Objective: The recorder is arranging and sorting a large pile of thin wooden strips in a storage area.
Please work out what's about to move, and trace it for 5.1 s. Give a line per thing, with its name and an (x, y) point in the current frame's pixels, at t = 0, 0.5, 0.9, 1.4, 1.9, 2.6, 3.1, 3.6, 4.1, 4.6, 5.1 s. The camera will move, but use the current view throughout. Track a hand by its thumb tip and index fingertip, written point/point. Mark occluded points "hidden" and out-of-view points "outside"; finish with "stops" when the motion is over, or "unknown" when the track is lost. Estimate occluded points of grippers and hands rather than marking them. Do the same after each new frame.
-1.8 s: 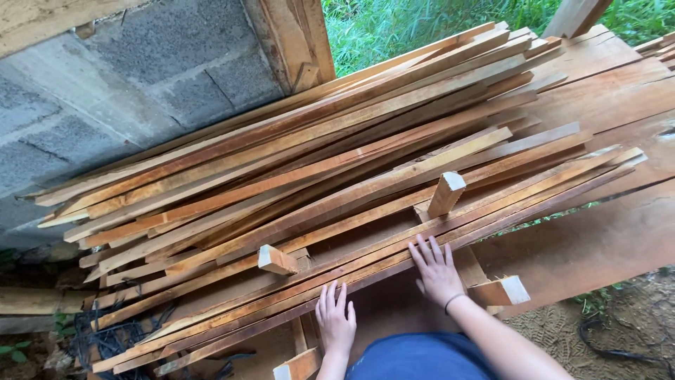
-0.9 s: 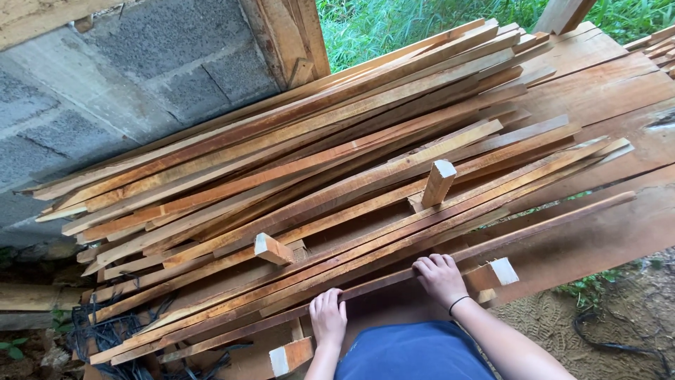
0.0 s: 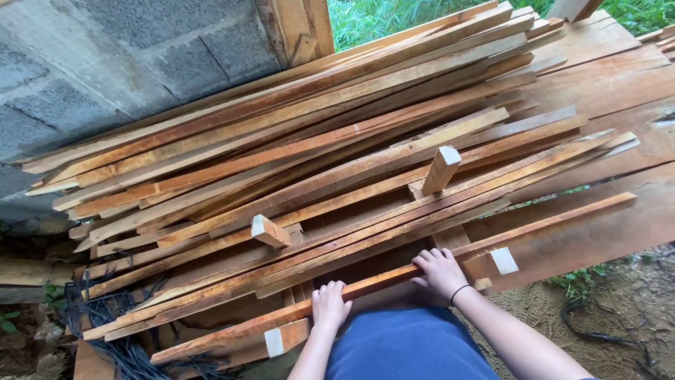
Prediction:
short pale wooden strip: (384, 248) (384, 248) (384, 248) (384, 248) (384, 248) (384, 248) (388, 253) (389, 267) (393, 269) stops
left hand: (349, 301)/(341, 288) (361, 296)/(346, 288) (355, 300)/(345, 289) (350, 304)/(349, 294) (363, 297)/(353, 287) (349, 282)/(337, 266) (357, 291)/(341, 277) (350, 278)/(343, 283) (354, 281)/(346, 287) (346, 278)/(334, 262) (344, 271)/(341, 261)
right hand: (412, 279)/(416, 259) (403, 277)/(416, 264) (410, 282)/(416, 263) (417, 277)/(415, 270) (402, 279)/(409, 263) (399, 259)/(406, 239) (398, 263)/(409, 240) (411, 263)/(414, 251) (402, 279)/(417, 254) (396, 243)/(397, 224) (403, 248)/(403, 236)

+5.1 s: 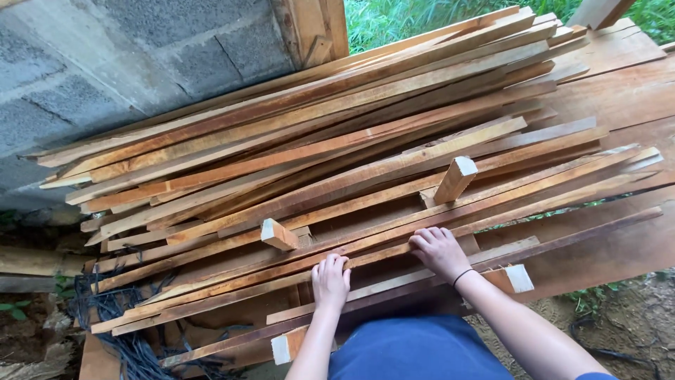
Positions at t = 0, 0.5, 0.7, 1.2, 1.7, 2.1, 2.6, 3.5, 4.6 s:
pointed brown wooden strip: (394, 251) (393, 259) (393, 257) (392, 258) (393, 266) stops
left hand: (350, 272)/(348, 261) (352, 270)/(343, 271) (354, 275)/(342, 268) (353, 275)/(346, 269) (350, 277)/(346, 278) (351, 280)/(344, 273) (348, 278)/(345, 277) (351, 284)/(343, 276) (348, 277)/(341, 267)
right hand: (411, 252)/(412, 240) (403, 250)/(416, 252) (406, 255)/(413, 246) (406, 256)/(413, 247) (407, 261)/(415, 258) (410, 261)/(415, 252) (409, 259)/(413, 257) (398, 240)/(402, 233) (388, 267)/(406, 249)

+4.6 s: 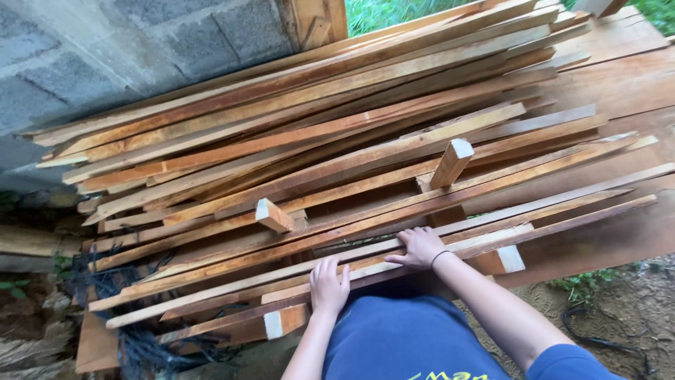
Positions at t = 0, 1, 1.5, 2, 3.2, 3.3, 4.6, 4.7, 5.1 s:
long orange wooden strip: (376, 222) (376, 222) (376, 222) (376, 222) (375, 243) (376, 248) (390, 270) (390, 274) (387, 276)
left hand: (347, 269)/(339, 259) (353, 266)/(312, 258) (352, 266)/(330, 254) (353, 271)/(336, 258) (341, 261)/(335, 252) (343, 263)/(336, 254) (360, 292)/(352, 277) (358, 295)/(351, 280) (358, 297)/(358, 284)
right hand: (386, 259)/(404, 242) (394, 240)/(397, 238) (383, 255)/(396, 243) (389, 244)/(388, 228) (404, 242)/(403, 230) (404, 246)/(404, 234) (405, 277)/(408, 262) (408, 282)/(408, 261) (413, 281)/(410, 269)

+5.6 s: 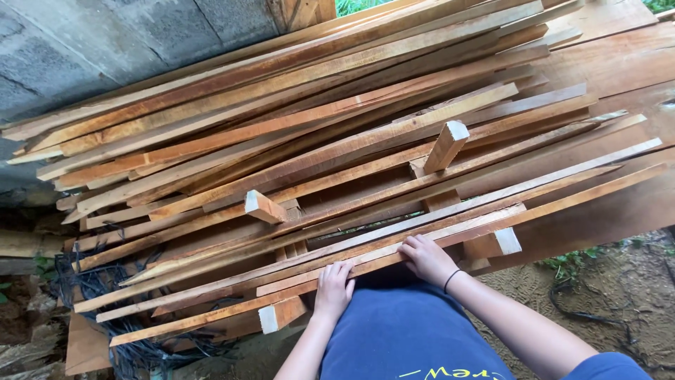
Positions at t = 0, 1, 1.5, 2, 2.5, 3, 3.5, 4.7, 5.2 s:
long pale yellow wooden strip: (363, 216) (363, 216) (363, 216) (364, 224) (368, 224) (369, 234) (372, 248) stops
left hand: (352, 281)/(353, 262) (360, 252)/(345, 237) (355, 243)/(336, 225) (352, 241)/(336, 227) (347, 229)/(334, 229) (344, 246)/(335, 231) (352, 258)/(343, 255) (354, 264)/(342, 258) (355, 268)/(345, 254)
right hand: (406, 262)/(399, 249) (393, 235)/(399, 219) (388, 220)/(391, 203) (384, 220)/(394, 210) (382, 216)/(395, 210) (390, 227)/(394, 215) (394, 242)/(398, 235) (394, 252)/(395, 243) (388, 255)/(390, 239)

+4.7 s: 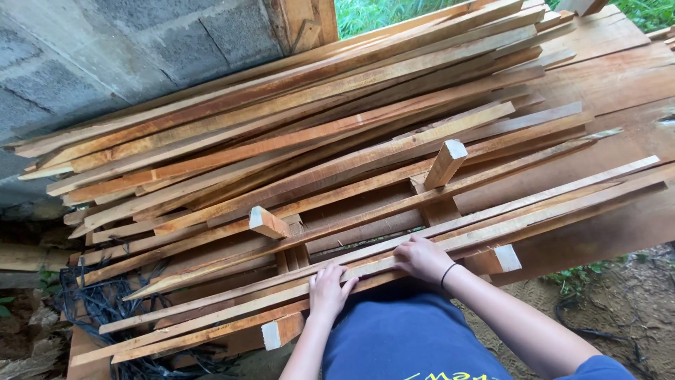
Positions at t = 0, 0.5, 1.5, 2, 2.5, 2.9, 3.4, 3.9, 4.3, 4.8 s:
left hand: (356, 277)/(344, 270) (357, 281)/(347, 267) (354, 280)/(351, 268) (362, 279)/(349, 270) (362, 276)/(354, 267) (367, 275)/(360, 266) (367, 275)/(360, 265) (372, 281)/(333, 254) (373, 282)/(336, 255) (361, 292)/(345, 269)
right hand: (397, 266)/(398, 256) (390, 269)/(392, 253) (396, 267)/(392, 254) (388, 277)/(388, 254) (389, 282)/(389, 253) (396, 265)/(394, 253) (397, 263)/(396, 252) (396, 264)/(397, 254) (397, 266)/(398, 254) (399, 279)/(398, 255)

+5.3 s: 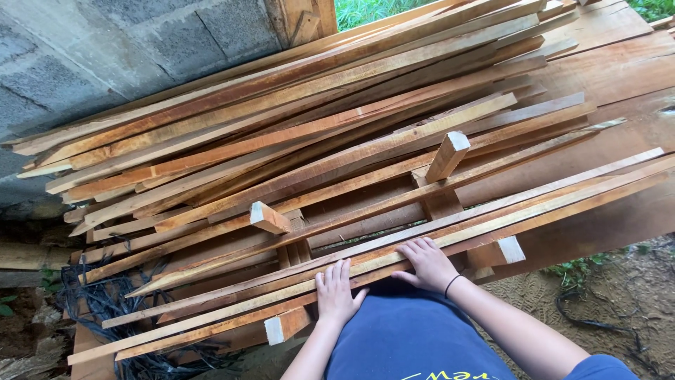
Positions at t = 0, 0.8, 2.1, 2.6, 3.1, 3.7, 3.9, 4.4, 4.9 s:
left hand: (366, 289)/(344, 259) (358, 260)/(343, 248) (363, 267)/(353, 250) (369, 285)/(365, 273) (371, 282)/(346, 259) (372, 282)/(349, 260) (372, 282)/(349, 260) (357, 257)/(337, 245) (355, 257)/(342, 250)
right hand: (391, 275)/(398, 247) (397, 267)/(399, 254) (396, 264)/(399, 250) (395, 258)/(396, 247) (403, 276)/(395, 245) (385, 238)/(393, 226) (387, 241)/(395, 237) stops

